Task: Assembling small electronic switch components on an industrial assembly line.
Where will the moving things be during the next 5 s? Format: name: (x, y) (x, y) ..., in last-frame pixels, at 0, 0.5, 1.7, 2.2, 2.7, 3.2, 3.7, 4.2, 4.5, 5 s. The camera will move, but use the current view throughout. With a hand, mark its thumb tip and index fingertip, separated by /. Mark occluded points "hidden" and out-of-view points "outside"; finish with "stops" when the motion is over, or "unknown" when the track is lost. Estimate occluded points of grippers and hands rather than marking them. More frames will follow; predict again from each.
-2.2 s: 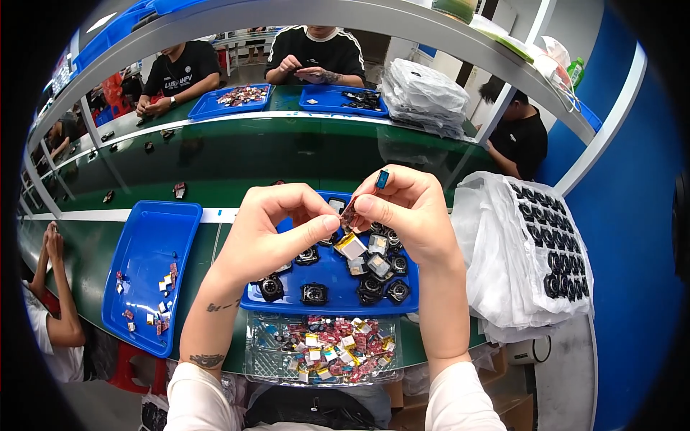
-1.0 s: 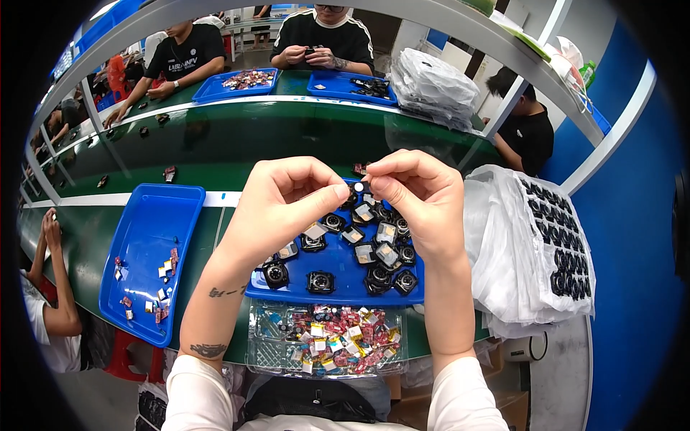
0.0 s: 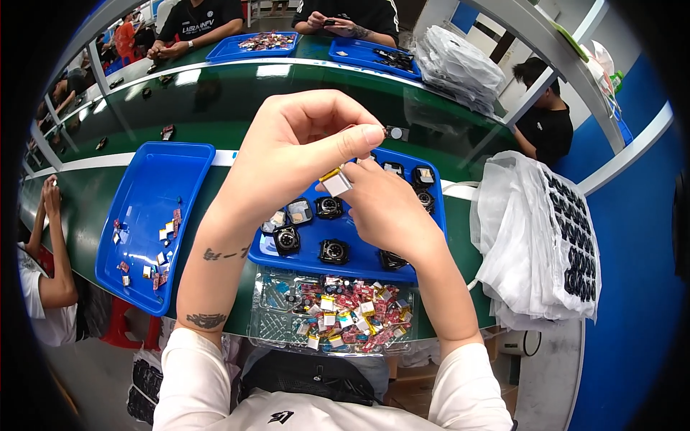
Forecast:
red circuit board with battery: (350, 145) (344, 137) (350, 151) (349, 150) (347, 149) (366, 132) (396, 140) (384, 137) (372, 133) (406, 145)
black plastic casing: (333, 252) (333, 252) (382, 156) (384, 157) (383, 154) (381, 142) (402, 137) (395, 140) (389, 140) (414, 147)
left hand: (379, 132)/(375, 135) (382, 140)/(374, 143) (365, 148)/(361, 146) (367, 150)/(364, 147) (364, 146)/(361, 142) (365, 137)/(360, 130) (384, 152)/(382, 147) (373, 149)/(346, 142) (368, 145)/(338, 140) (283, 60)/(279, 102)
right hand: (354, 206)/(339, 193) (343, 275)/(331, 234) (364, 160)/(353, 138) (367, 156)/(354, 136) (365, 154)/(355, 132) (386, 135)/(370, 119) (402, 136)/(391, 115) (385, 144)/(377, 118) (381, 141)/(374, 119) (407, 141)/(408, 141)

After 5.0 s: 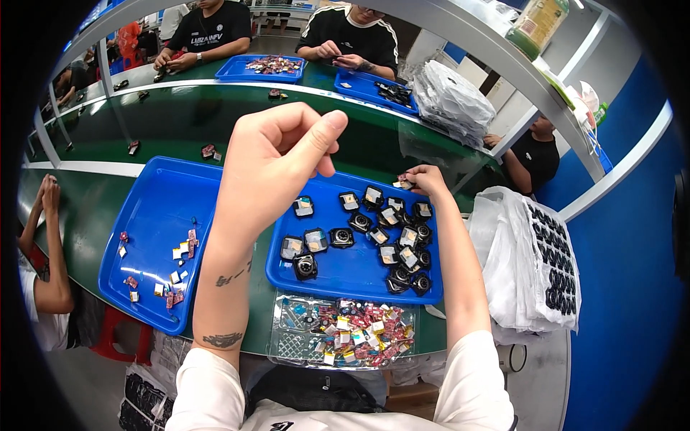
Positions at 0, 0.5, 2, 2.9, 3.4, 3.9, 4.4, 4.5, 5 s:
red circuit board with battery: (405, 178) (394, 187) stops
red circuit board with battery: hidden hidden (411, 295) (414, 286) (411, 296) (407, 283) (398, 276) (398, 269) (403, 275)
left hand: (343, 114)/(331, 149) (363, 126)/(361, 130) (402, 293)/(417, 279) (406, 280)/(401, 271) (401, 288)/(411, 279) (402, 285)/(412, 279) (402, 284)/(414, 273) (403, 284)/(408, 274) (417, 298)/(416, 291)
right hand: (405, 173)/(405, 173) (347, 289)/(346, 274) (458, 279)/(442, 278) (406, 295)/(431, 283) (432, 297)/(426, 278) (423, 300)/(414, 266) (420, 293)/(422, 277) (417, 290)/(421, 277) (425, 304)/(418, 304)

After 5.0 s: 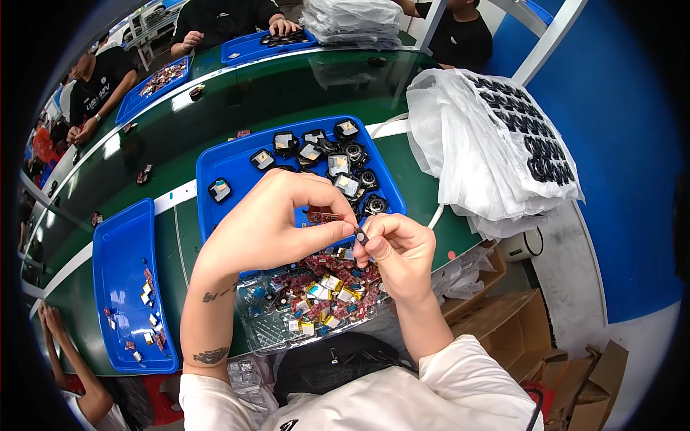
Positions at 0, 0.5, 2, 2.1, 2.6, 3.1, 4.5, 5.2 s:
red circuit board with battery: (323, 217) (294, 202) (315, 186) (314, 187) (316, 191) (354, 188) (331, 147) hidden
black plastic casing: hidden hidden (350, 178) (349, 178) (346, 177) (369, 181) (319, 140) hidden
left hand: (350, 237)/(347, 228) (329, 223)/(327, 216) (335, 186)/(332, 176) (335, 185)/(332, 175) (338, 186)/(335, 180) (353, 200)/(349, 187) (305, 146)/(284, 168) (220, 93)/(229, 109)
right hand: (367, 238)/(362, 240) (331, 270)/(351, 267) (355, 188)/(361, 172) (355, 189)/(361, 172) (355, 189)/(352, 165) (382, 181)/(379, 161) (341, 135)/(340, 121) (298, 102)/(305, 98)

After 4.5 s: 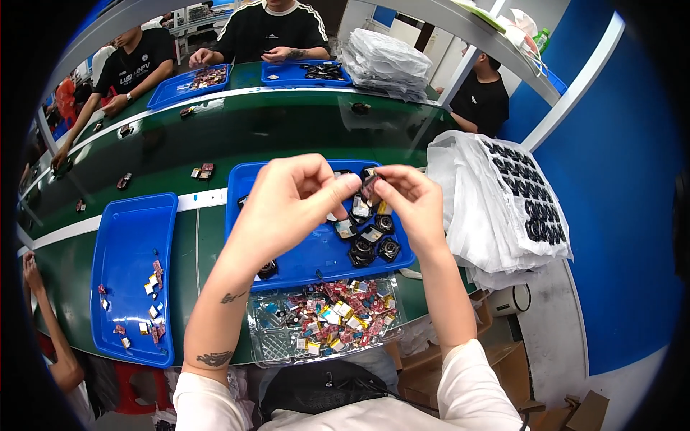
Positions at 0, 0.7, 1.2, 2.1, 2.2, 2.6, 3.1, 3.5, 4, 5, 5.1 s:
red circuit board with battery: (369, 191) hidden hidden (229, 157) stops
black plastic casing: (372, 185) hidden hidden (229, 155) stops
red circuit board with battery: hidden hidden hidden (368, 240) (365, 238) (377, 234) (376, 243) (368, 246) (365, 249) (347, 215) (347, 214)
left hand: (354, 187)/(331, 201) (300, 123)/(300, 139) (345, 162)/(323, 174) (355, 237)/(376, 204) (354, 236)/(375, 203) (369, 235)/(383, 224) (376, 253)/(382, 237) (373, 257)/(369, 248) (381, 263)/(378, 256) (367, 217)/(362, 217) (368, 216)/(362, 216)
right hand: (375, 181)/(374, 168) (327, 139)/(334, 136) (294, 323)/(292, 310) (373, 247)/(383, 231) (370, 244)/(380, 228) (390, 233)/(385, 226) (377, 252)/(388, 238) (391, 254)/(397, 248) (415, 257)/(405, 267) (380, 244)/(374, 230) (385, 240)/(379, 229)

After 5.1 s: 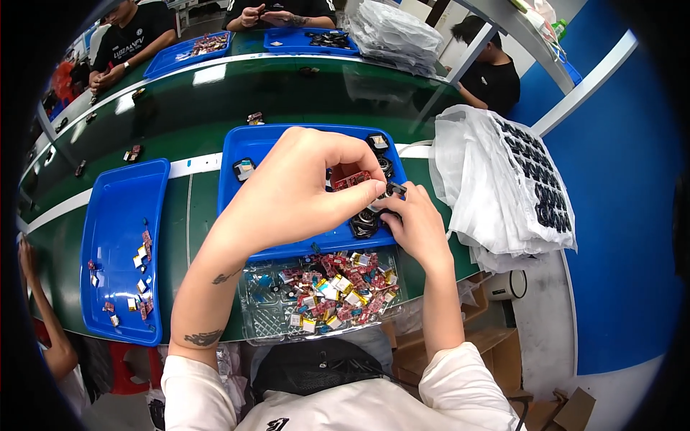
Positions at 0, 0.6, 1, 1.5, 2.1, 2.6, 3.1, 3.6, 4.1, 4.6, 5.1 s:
red circuit board with battery: (351, 180) (370, 191) (361, 188) (368, 194) (377, 202) (378, 198) (380, 203) (426, 200) (425, 208) (385, 188) (316, 111)
black plastic casing: hidden (395, 193) (385, 213) (393, 209) (404, 204) (405, 204) (410, 201) (435, 198) (435, 208) (390, 182) (321, 107)
left hand: (375, 183)/(369, 183) (380, 206)/(374, 211) (375, 194)/(363, 197) (371, 205)/(366, 203) (385, 212)/(379, 209) (382, 200)/(374, 203) (387, 206)/(383, 202) (396, 215)/(388, 205) (401, 216)/(395, 216) (397, 199)/(378, 185) (334, 120)/(314, 135)
right hand: (388, 213)/(382, 202) (383, 213)/(389, 199) (365, 219)/(375, 208) (365, 230)/(372, 229) (389, 218)/(392, 184) (387, 217)/(394, 188) (398, 210)/(399, 193) (429, 202)/(434, 192) (416, 211)/(426, 199) (394, 178)/(394, 165) (319, 110)/(322, 107)

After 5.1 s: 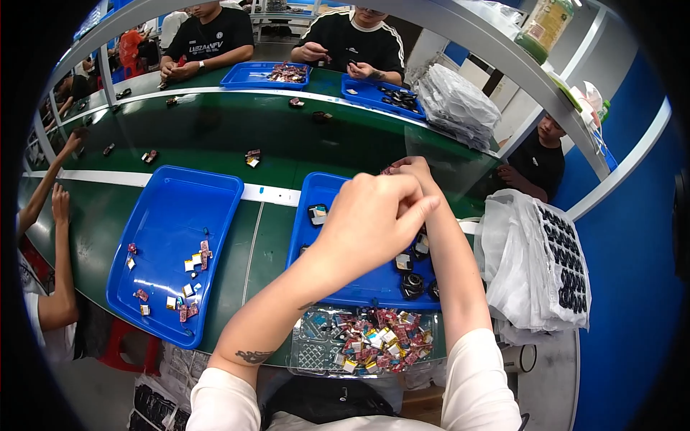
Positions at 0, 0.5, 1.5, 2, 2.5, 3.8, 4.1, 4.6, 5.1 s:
red circuit board with battery: (389, 170) (392, 174) (404, 194) stops
black plastic casing: (395, 168) (396, 172) (404, 193) stops
red circuit board with battery: hidden hidden (430, 295) (445, 295) (457, 290) (438, 290) (439, 293) (435, 225) (434, 237)
left hand: (431, 201)/(410, 208) (403, 155)/(395, 171) (435, 294)/(441, 275) (440, 296)/(455, 283) (453, 307)/(469, 289) (451, 308)/(448, 300) (452, 309)/(448, 301) (460, 245)/(450, 246) (456, 256)/(451, 254)
right hand: (391, 169)/(393, 167) (363, 193)/(367, 190) (435, 295)/(431, 286) (450, 298)/(455, 297) (479, 302)/(490, 295) (458, 312)/(464, 306) (457, 318)/(455, 317) (393, 315)/(391, 300) (406, 261)/(419, 266)

